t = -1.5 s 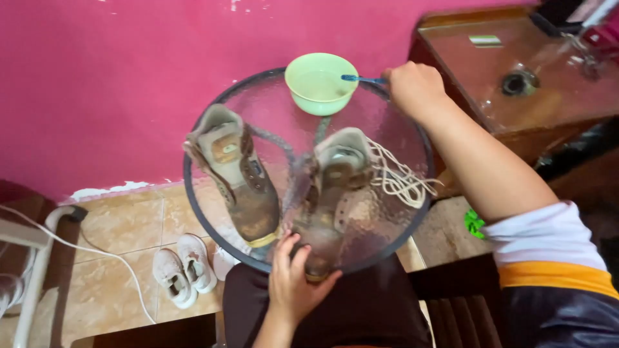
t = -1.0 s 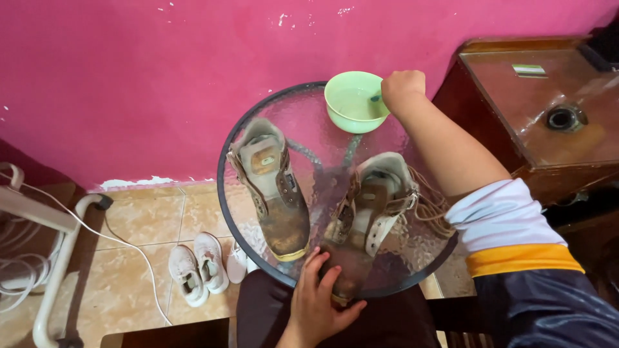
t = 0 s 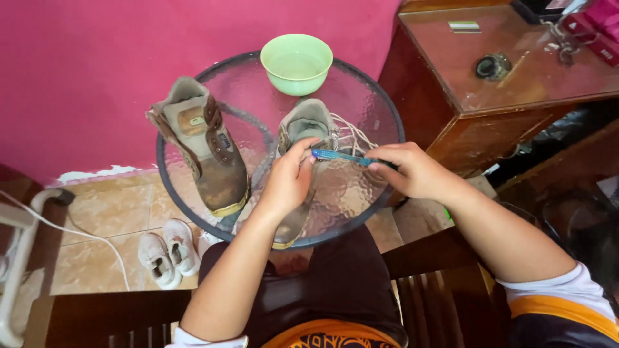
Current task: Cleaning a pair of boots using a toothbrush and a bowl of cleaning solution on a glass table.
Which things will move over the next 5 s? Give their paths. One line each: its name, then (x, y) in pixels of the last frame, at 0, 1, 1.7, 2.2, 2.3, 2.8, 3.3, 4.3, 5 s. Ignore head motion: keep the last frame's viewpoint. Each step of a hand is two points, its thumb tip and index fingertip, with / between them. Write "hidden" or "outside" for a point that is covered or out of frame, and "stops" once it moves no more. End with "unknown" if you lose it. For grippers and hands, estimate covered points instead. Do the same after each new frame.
blue toothbrush: (352, 159) (351, 139) (340, 156) (347, 157) (354, 144) (342, 151) (345, 162) (342, 146) (349, 157)
left hand: (314, 160)/(322, 139) (309, 163)/(314, 141) (301, 172)/(311, 135) (315, 152)/(311, 129) (321, 140)/(316, 126) (306, 135)/(313, 142) (298, 136)/(305, 144) (296, 138)/(309, 156) (304, 134)/(320, 131)
right hand: (370, 166)/(358, 159) (369, 146)/(364, 136) (358, 161)/(352, 152) (361, 162)/(354, 152) (369, 149)/(362, 138) (356, 158)/(348, 149) (361, 163)/(356, 157) (361, 156)/(356, 145) (368, 161)/(359, 154)

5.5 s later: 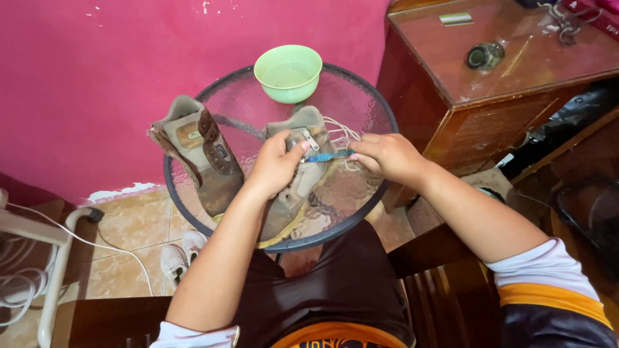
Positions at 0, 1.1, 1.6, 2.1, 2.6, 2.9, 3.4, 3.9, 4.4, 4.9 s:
blue toothbrush: (339, 155) (323, 170) (329, 168) (333, 159) (327, 173) (335, 164) (350, 146) (339, 145) (331, 131) (330, 132)
brown boot with yellow sole: (294, 176) (290, 176) (289, 177) (288, 171) (288, 170) (289, 169) (287, 167) (290, 161) (295, 169) (295, 170)
left hand: (308, 142)/(308, 140) (300, 133)/(301, 127) (298, 134)/(301, 130) (294, 124)/(295, 124) (292, 128)/(293, 125) (292, 126)/(293, 122) (285, 125)/(284, 119) (308, 133)/(300, 100) (307, 138)/(305, 116) (304, 143)/(307, 119)
right hand: (353, 157)/(349, 149) (345, 178)/(344, 175) (342, 172)/(342, 164) (346, 168)/(348, 161) (342, 180)/(344, 174) (347, 168)/(352, 165) (360, 150)/(356, 145) (350, 153)/(347, 147) (343, 140)/(337, 133) (347, 145)/(344, 135)

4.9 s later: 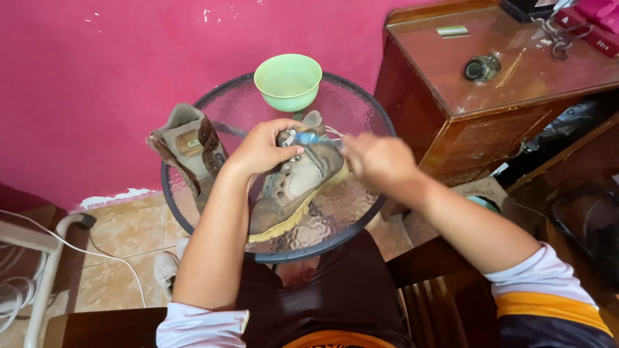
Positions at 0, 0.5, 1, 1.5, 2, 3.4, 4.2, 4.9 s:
blue toothbrush: (329, 142) (343, 115) (320, 70) (317, 71) (323, 142) (334, 150) (354, 150) (354, 144)
left hand: (303, 153)/(307, 129) (302, 153)/(302, 130) (304, 153)/(302, 139) (300, 151)/(303, 136) (305, 160)/(301, 141) (306, 140)/(308, 135) (305, 147)/(306, 140) (302, 147)/(303, 141)
right hand: (346, 155)/(343, 146) (359, 123)/(354, 118) (333, 65)/(334, 67) (335, 70)/(339, 74) (340, 151)/(331, 146) (348, 155)/(342, 149) (364, 153)/(356, 148) (366, 149)/(359, 142)

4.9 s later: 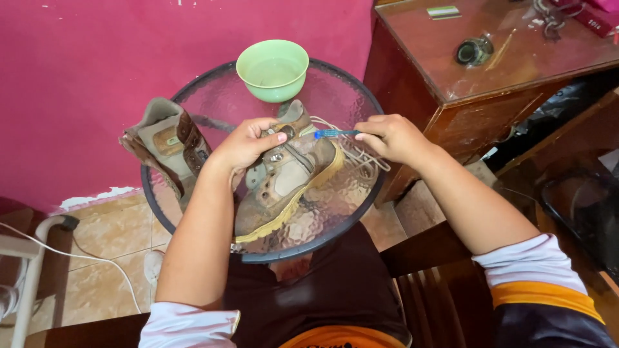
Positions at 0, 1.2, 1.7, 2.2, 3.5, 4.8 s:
blue toothbrush: (346, 132) (334, 147) (336, 152) (328, 161) (322, 159) (327, 157)
brown boot with yellow sole: (285, 176) (284, 175) (279, 170) (278, 170) stops
left hand: (291, 138)/(292, 131) (286, 135)/(287, 129) (278, 127)/(279, 123) (277, 126)/(277, 122) (283, 130)/(275, 116) (286, 133)/(277, 120)
right hand: (358, 137)/(351, 130) (342, 149)/(334, 144) (346, 155)/(340, 149) (339, 164)/(331, 155) (332, 163)/(328, 156) (341, 156)/(334, 149)

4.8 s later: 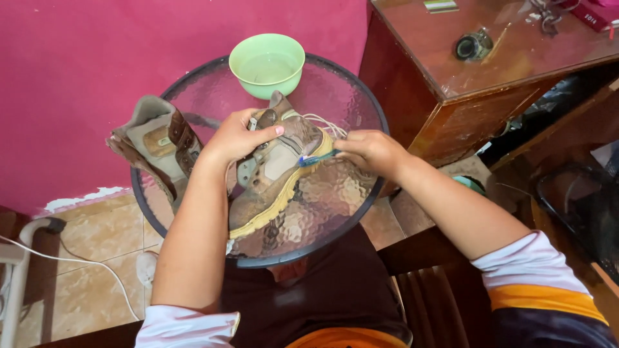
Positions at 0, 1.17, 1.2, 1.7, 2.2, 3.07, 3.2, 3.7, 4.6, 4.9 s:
blue toothbrush: (327, 156) (333, 148) (331, 151) (347, 134) (339, 134) (334, 124) (327, 133) (343, 110) (297, 57) (297, 55)
brown boot with yellow sole: (275, 166) (277, 167) (278, 167) (282, 173) (279, 172) (280, 174) (279, 176) (275, 173) (268, 177) (266, 172)
left hand: (284, 132)/(274, 118) (290, 134)/(282, 122) (291, 135)/(284, 122) (294, 138)/(285, 124) (285, 137)/(277, 124) (290, 138)/(283, 128) (292, 138)/(284, 128) (288, 136)/(277, 132) (278, 139)/(273, 132) (279, 135)/(271, 131)
right hand: (340, 155)/(334, 148) (345, 151)/(338, 148) (340, 156)/(334, 154) (355, 138)/(348, 135) (351, 141)/(343, 137) (348, 134)/(342, 129) (343, 141)/(339, 135) (353, 116)/(349, 111) (313, 49)/(314, 58) (311, 62)/(309, 61)

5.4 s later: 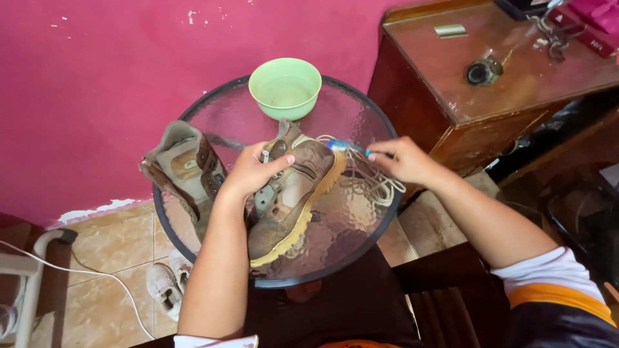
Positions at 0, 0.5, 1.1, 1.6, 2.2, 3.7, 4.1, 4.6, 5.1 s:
blue toothbrush: (358, 149) (355, 146) (350, 154) (351, 154) (351, 151) (344, 147) (339, 154) (334, 154) (340, 151)
brown boot with yellow sole: (290, 193) (291, 192) (288, 193) (286, 193) (286, 191) (292, 192) (293, 195) (299, 193) (305, 195)
left hand: (294, 159)/(289, 148) (297, 157)/(291, 145) (295, 157)/(289, 145) (292, 154)/(285, 146) (289, 152)/(282, 145) (296, 154)/(288, 147) (300, 158)/(292, 149) (307, 161)/(299, 150) (320, 166)/(309, 154)
right hand: (369, 158)/(360, 152) (369, 153)/(362, 147) (364, 166)/(358, 156) (362, 164)/(357, 154) (363, 161)/(357, 152) (354, 160)/(348, 153) (350, 168)/(344, 159) (350, 168)/(342, 160) (358, 164)/(350, 152)

